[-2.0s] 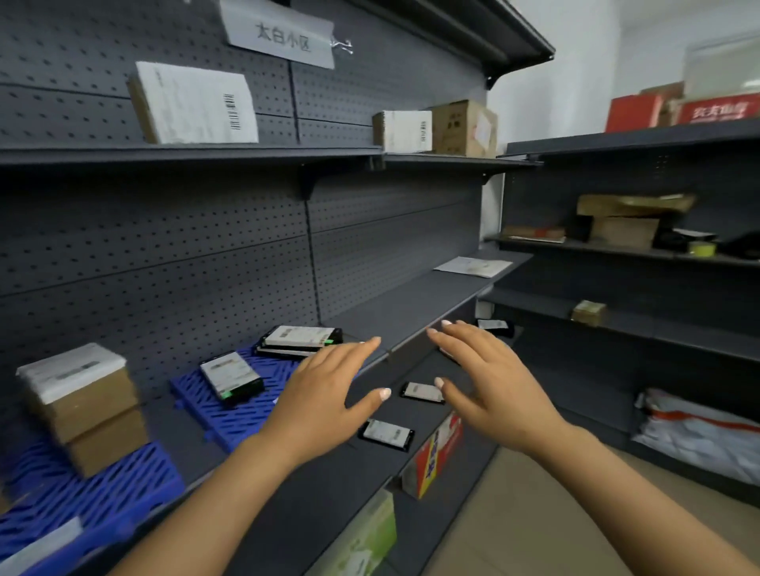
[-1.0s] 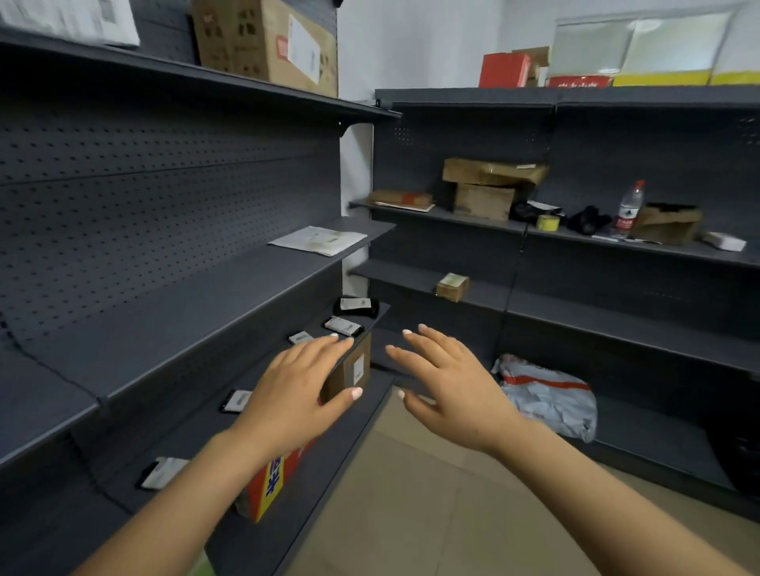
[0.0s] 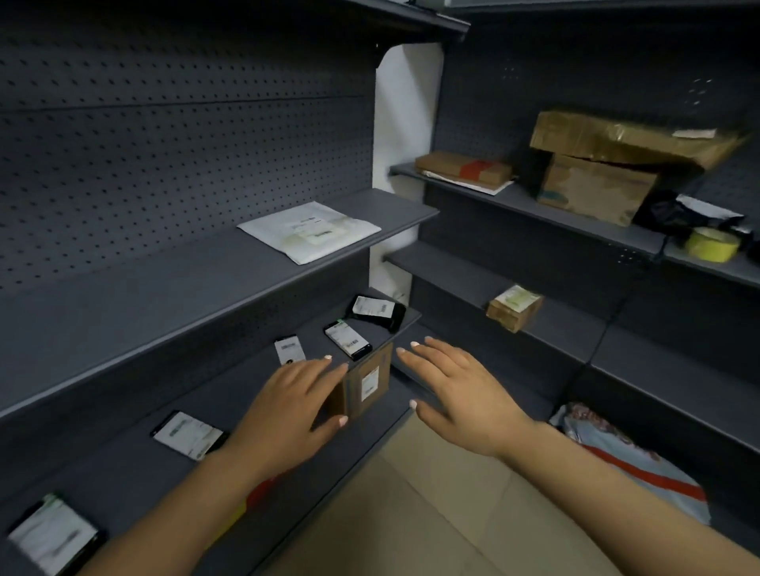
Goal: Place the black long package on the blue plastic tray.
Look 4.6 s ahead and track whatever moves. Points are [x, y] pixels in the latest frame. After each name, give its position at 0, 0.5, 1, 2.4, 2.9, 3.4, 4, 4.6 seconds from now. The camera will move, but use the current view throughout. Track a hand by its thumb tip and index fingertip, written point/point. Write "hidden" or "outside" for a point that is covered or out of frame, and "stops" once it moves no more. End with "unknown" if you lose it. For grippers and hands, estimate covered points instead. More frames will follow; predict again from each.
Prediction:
black long package with white label: [290, 352] [290, 352] [290, 352] [293, 352] [300, 353] [283, 362] [226, 401] outside
black long package with white label and green corner: [348, 340] [348, 340] [348, 340] [345, 336] [352, 329] [332, 325] [282, 313] [43, 326]
left hand: [346, 416]/[342, 368] [333, 340]/[327, 313] [348, 328]/[332, 314] [315, 363]/[296, 351] [321, 370]/[310, 358] [314, 376]/[295, 371] [282, 412]/[244, 411] outside
right hand: [412, 400]/[401, 349] [374, 318]/[364, 293] [388, 315]/[371, 305] [348, 356]/[337, 341] [364, 345]/[348, 335] [360, 338]/[333, 332] [328, 329]/[289, 330] [122, 382]/[38, 346]

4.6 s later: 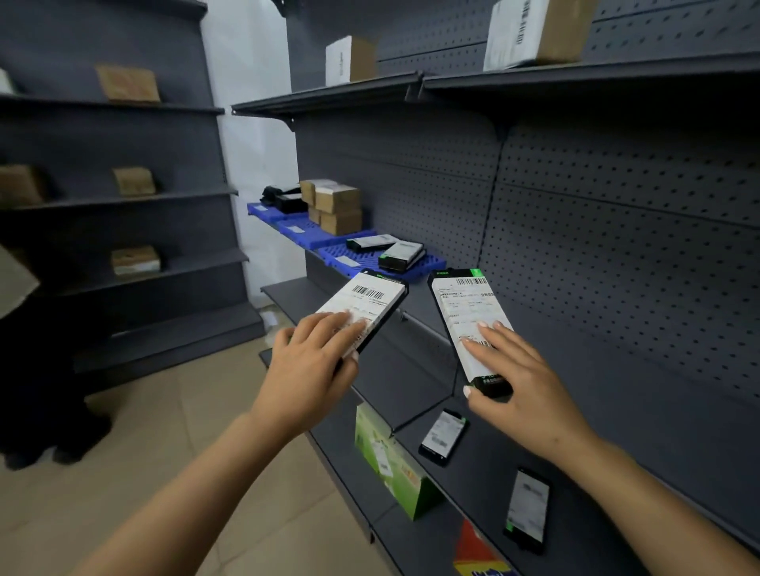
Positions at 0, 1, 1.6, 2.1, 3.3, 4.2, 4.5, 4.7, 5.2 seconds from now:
black long package with white label: [359, 310] [335, 242] [355, 227] [376, 231] stops
black long package with white label and green corner: [474, 328] [412, 244] [402, 237] [399, 234] [406, 242] stops
left hand: [352, 354]/[359, 328] [335, 260]/[338, 250] [350, 238]/[356, 234] [367, 241]/[374, 239] [379, 244]/[391, 232] [382, 357]/[404, 338] [390, 367]/[410, 351] [403, 379]/[420, 362] [429, 414]/[439, 403]
right hand: [465, 389]/[461, 333] [400, 262]/[404, 241] [387, 246]/[394, 231] [382, 241]/[392, 233] [388, 254]/[401, 241] [411, 399]/[433, 385] [427, 426]/[447, 407] [455, 431]/[471, 413] [488, 474]/[496, 463]

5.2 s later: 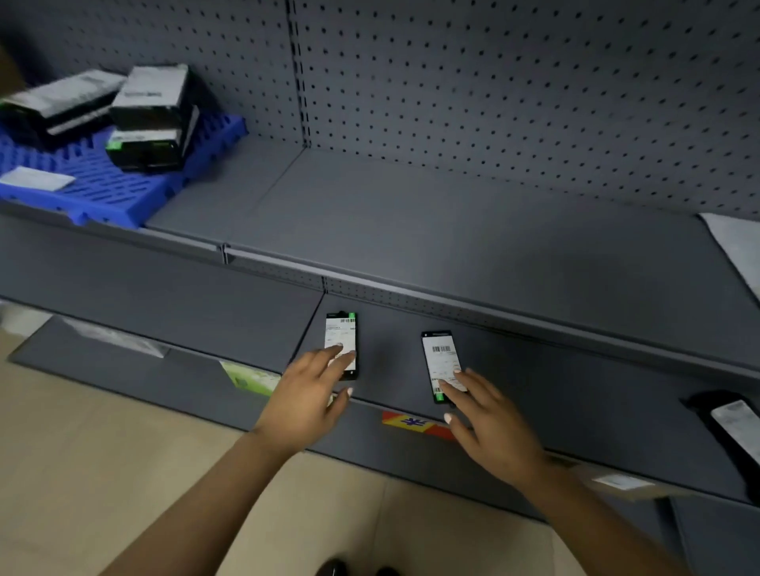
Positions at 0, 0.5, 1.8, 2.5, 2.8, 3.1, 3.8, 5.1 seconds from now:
black long package with white label and green corner: [341, 343] [341, 343] [290, 364] outside outside outside outside outside
black long package with white label and green corner: [443, 365] [443, 365] [406, 378] [219, 426] [43, 374] [28, 196] [126, 82] [186, 100]
left hand: [349, 387]/[350, 356] [363, 390]/[353, 367] [306, 416]/[312, 392] outside outside outside outside [12, 91]/[52, 87]
right hand: [449, 412]/[443, 385] [428, 409]/[436, 394] [401, 436]/[395, 391] outside/[150, 510] outside outside [40, 111]/[68, 49] [79, 98]/[125, 77]

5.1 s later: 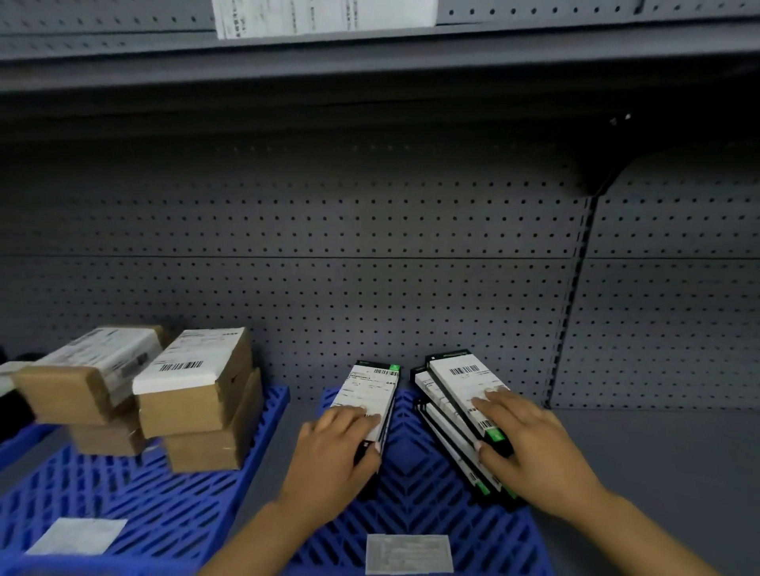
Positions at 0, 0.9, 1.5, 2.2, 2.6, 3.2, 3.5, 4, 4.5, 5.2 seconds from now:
black long package with white label and green corner: [362, 404] [380, 407] [393, 409] stops
black long package with white label and green corner: [471, 395] [497, 411] stops
left hand: [376, 443]/[382, 420] [425, 422]/[429, 372] unknown
right hand: [478, 443]/[473, 400] [535, 448]/[513, 376] unknown

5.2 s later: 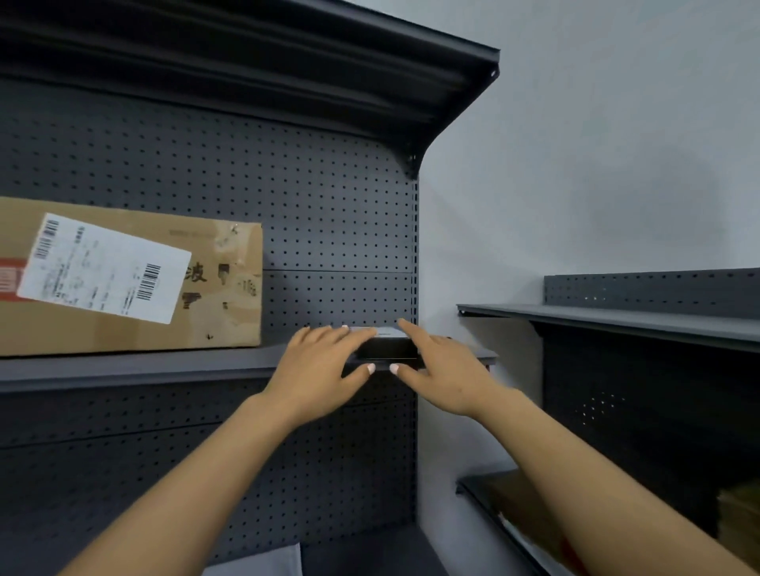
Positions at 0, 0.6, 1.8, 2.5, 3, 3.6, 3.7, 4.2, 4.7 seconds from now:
black box with white label and green print: [382, 343] [385, 330] hidden hidden hidden hidden hidden outside outside
left hand: [374, 362]/[375, 321] [381, 389]/[390, 354] unknown
right hand: [392, 362]/[399, 313] [408, 386]/[406, 340] unknown

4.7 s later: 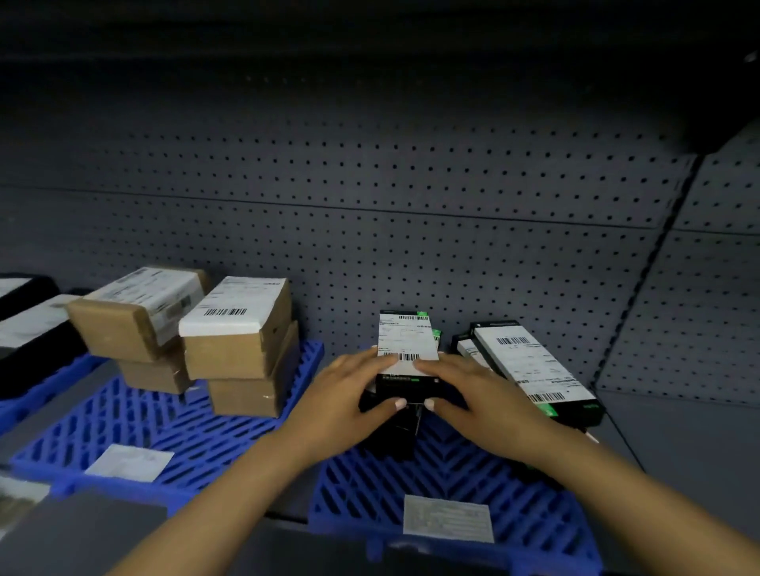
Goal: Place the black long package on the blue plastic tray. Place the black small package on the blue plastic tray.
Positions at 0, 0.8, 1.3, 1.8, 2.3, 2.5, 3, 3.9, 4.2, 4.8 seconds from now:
left hand: [407, 402]/[402, 348] [414, 409]/[426, 348] outside unknown
right hand: [426, 398]/[411, 354] [433, 428]/[446, 362] outside unknown

